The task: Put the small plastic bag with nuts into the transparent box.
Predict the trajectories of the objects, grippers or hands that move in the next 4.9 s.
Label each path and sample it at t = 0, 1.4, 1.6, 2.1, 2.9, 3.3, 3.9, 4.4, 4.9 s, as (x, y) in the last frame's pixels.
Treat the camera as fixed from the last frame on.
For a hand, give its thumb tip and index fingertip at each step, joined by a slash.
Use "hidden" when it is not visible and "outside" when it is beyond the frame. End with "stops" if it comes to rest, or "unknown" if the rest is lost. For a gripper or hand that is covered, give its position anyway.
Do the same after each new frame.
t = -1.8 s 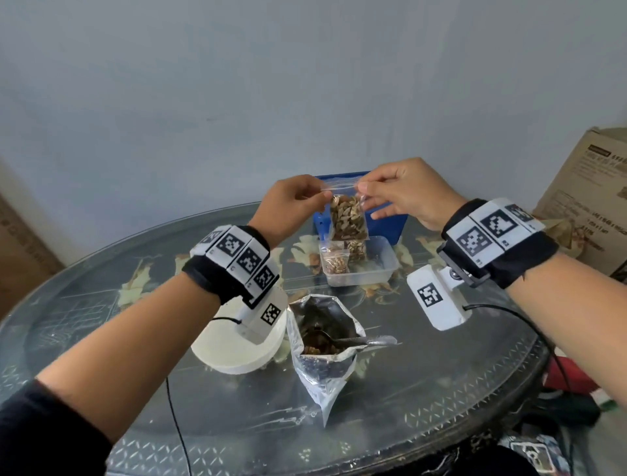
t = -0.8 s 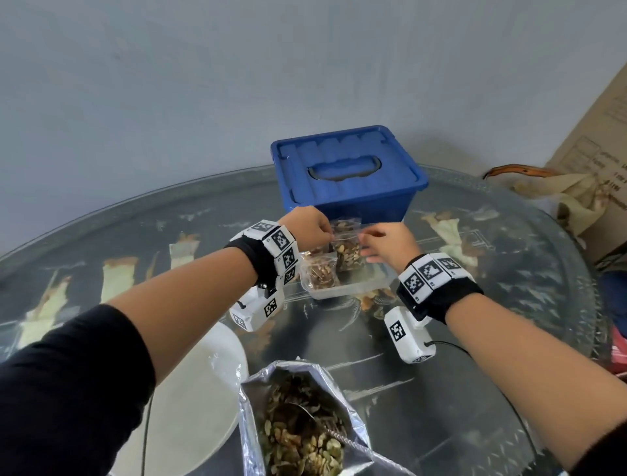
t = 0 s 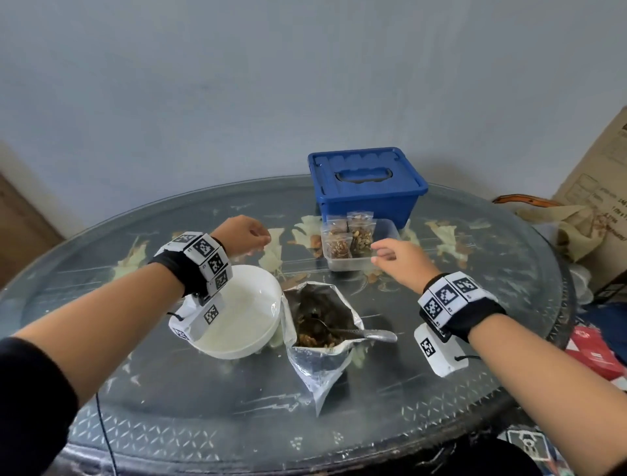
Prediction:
small clear zip bag for nuts: hidden hidden hidden hidden (249, 272) (257, 272) (269, 338) (276, 350) (275, 361)
left hand: (269, 235)/(268, 239) (232, 315)/(231, 302) (231, 305)/(229, 294) (222, 293)/(229, 276) (242, 262)/(243, 267) (250, 262)/(256, 272) (289, 364)/(263, 299) (289, 373)/(273, 324) (299, 391)/(281, 323)
right hand: (372, 256)/(370, 245) (360, 324)/(366, 299) (360, 324)/(366, 300) (358, 326)/(365, 304) (327, 252)/(322, 231) (272, 300)/(270, 285) (286, 330)/(280, 337) (301, 347)/(292, 342) (275, 367)/(276, 346)

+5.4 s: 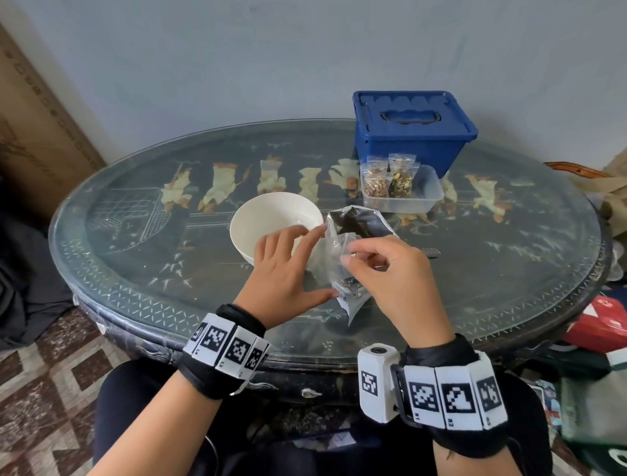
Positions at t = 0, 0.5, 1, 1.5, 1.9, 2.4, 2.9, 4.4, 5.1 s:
small clear zip bag for nuts: (331, 257) (327, 258) (331, 250) (322, 245) (325, 247) (326, 244) (325, 246) (341, 224) (351, 231)
metal spoon: (430, 253) (430, 253) (430, 253) (430, 253) (385, 238) (386, 228) (382, 230) (422, 198) (416, 206)
left hand: (341, 290)/(323, 229) (342, 272)/(333, 231) (350, 275)/(335, 234) (344, 261)/(323, 231) (343, 260)/(324, 235) (342, 259)/(324, 234) (341, 258)/(324, 233) (358, 236)/(345, 212) (369, 245)/(355, 213)
right hand: (345, 254)/(344, 245) (332, 256)/(331, 245) (340, 258)/(337, 265) (391, 228)/(397, 217) (403, 228)/(395, 227) (389, 213)/(386, 231) (396, 211)/(383, 227) (479, 163)/(459, 178) (449, 176)/(432, 192)

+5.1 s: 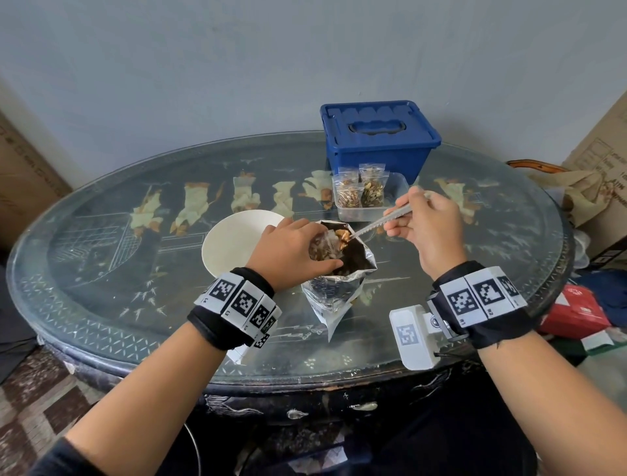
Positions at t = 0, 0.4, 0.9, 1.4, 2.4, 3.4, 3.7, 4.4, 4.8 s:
small clear zip bag for nuts: (323, 246) (324, 248) (325, 246) (317, 235) (291, 264) (292, 266) (292, 264) (308, 246) (316, 241)
metal spoon: (378, 223) (368, 218) (367, 214) (338, 198) (333, 256) (361, 256) (367, 255) (389, 223) (375, 213)
left hand: (341, 259)/(326, 228) (344, 258)/(327, 226) (345, 267)/(332, 225) (332, 245)/(315, 215) (308, 265)/(287, 241) (309, 269)/(289, 245) (310, 270)/(289, 243) (324, 255)/(311, 230) (335, 255)/(320, 222)
right hand: (413, 187)/(397, 203) (394, 181)/(379, 199) (396, 169)/(382, 188) (351, 148)/(344, 170) (343, 265)/(337, 262) (401, 217)/(384, 239) (419, 220)/(400, 237) (460, 183)/(432, 201) (425, 168)/(403, 191)

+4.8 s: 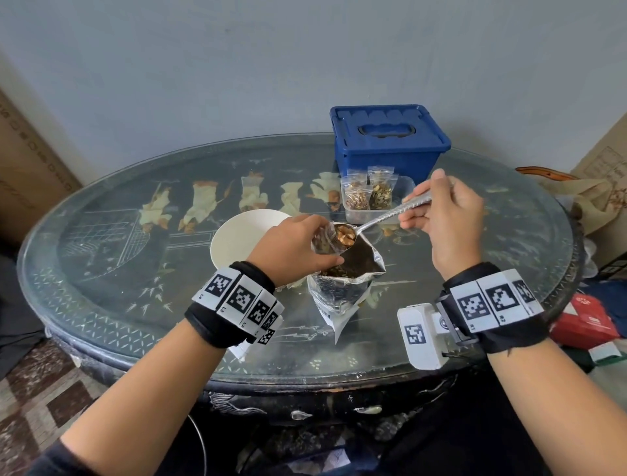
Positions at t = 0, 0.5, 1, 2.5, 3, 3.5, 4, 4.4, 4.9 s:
small clear zip bag for nuts: (325, 241) (329, 244) (322, 240) (301, 265) (301, 265) (298, 260) (311, 247) (323, 244) (326, 243)
metal spoon: (386, 215) (371, 212) (368, 204) (361, 256) (369, 254) (384, 242) (401, 219) (394, 220) (391, 215)
left hand: (344, 256)/(330, 223) (348, 256)/(332, 225) (340, 251)/(323, 224) (318, 265)/(300, 243) (317, 265)/(300, 244) (317, 263)/(300, 236) (326, 257)/(314, 222) (337, 258)/(327, 222) (339, 258)/(327, 224)
right hand: (438, 170)/(415, 193) (401, 173)/(384, 194) (404, 158)/(388, 178) (366, 228)/(365, 249) (394, 212)/(379, 238) (439, 201)/(416, 221) (468, 177)/(440, 198) (454, 175)/(429, 197) (450, 171)/(423, 193)

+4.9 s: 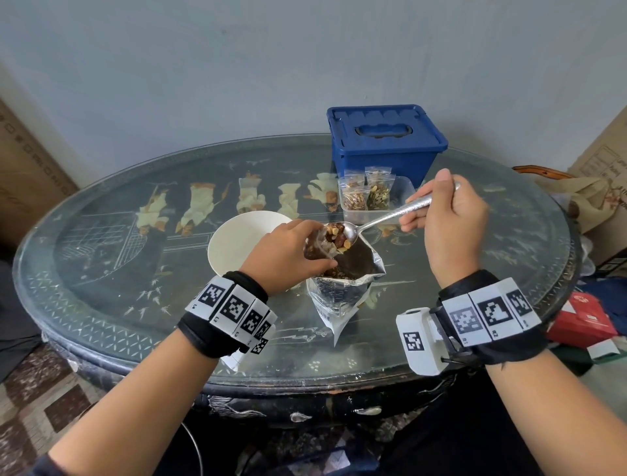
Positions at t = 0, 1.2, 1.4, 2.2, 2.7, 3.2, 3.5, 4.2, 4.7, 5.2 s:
small clear zip bag for nuts: (323, 244) (312, 244) (307, 248) (293, 256) (291, 248) (319, 222) (322, 216) (327, 208) (325, 196) (351, 177)
metal spoon: (388, 216) (383, 210) (375, 208) (367, 246) (352, 267) (359, 267) (363, 267) (373, 268) stops
left hand: (336, 259)/(324, 225) (330, 254)/(315, 225) (330, 254)/(316, 225) (311, 254)/(297, 235) (310, 245)/(294, 228) (323, 191)/(311, 184) (305, 175)/(316, 174) (306, 177)/(325, 173) (328, 218)/(326, 223) (327, 144)/(331, 151)
right hand: (446, 171)/(419, 193) (448, 160)/(423, 183) (421, 157)/(405, 184) (400, 212)/(389, 228) (374, 255)/(371, 260) (306, 249)/(319, 231) (316, 234)/(314, 228) (352, 171)/(337, 160) (355, 161)/(338, 153) (363, 138)/(353, 138)

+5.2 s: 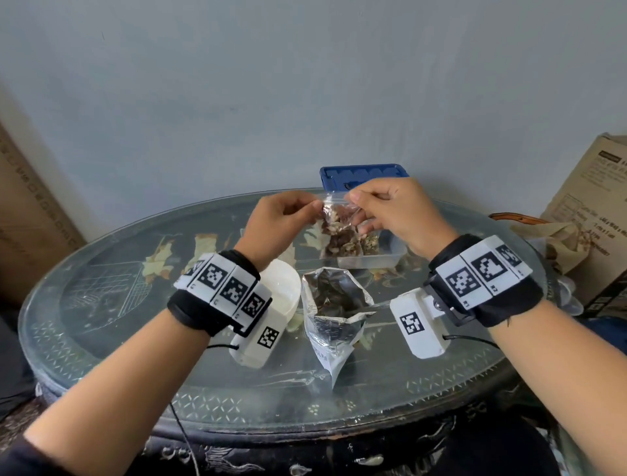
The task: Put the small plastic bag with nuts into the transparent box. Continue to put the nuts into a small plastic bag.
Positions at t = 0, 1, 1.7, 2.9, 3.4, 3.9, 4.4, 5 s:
small clear zip bag for nuts: (341, 228) (369, 243) stops
empty clear zip bag: hidden hidden hidden hidden (279, 237) (311, 213) (306, 258) (303, 300)
left hand: (320, 201)/(324, 207) (359, 228)/(358, 233) (323, 220)/(321, 225) (259, 294)/(252, 293) (272, 246)/(272, 254) (303, 215)/(307, 225) (323, 280)/(300, 224) (316, 314)/(301, 286)
right hand: (350, 196)/(342, 196) (379, 229)/(375, 232) (381, 240)/(379, 235) (368, 318)/(375, 293) (388, 271)/(387, 266) (311, 232)/(309, 219) (319, 251)/(316, 252) (319, 301)/(308, 297)

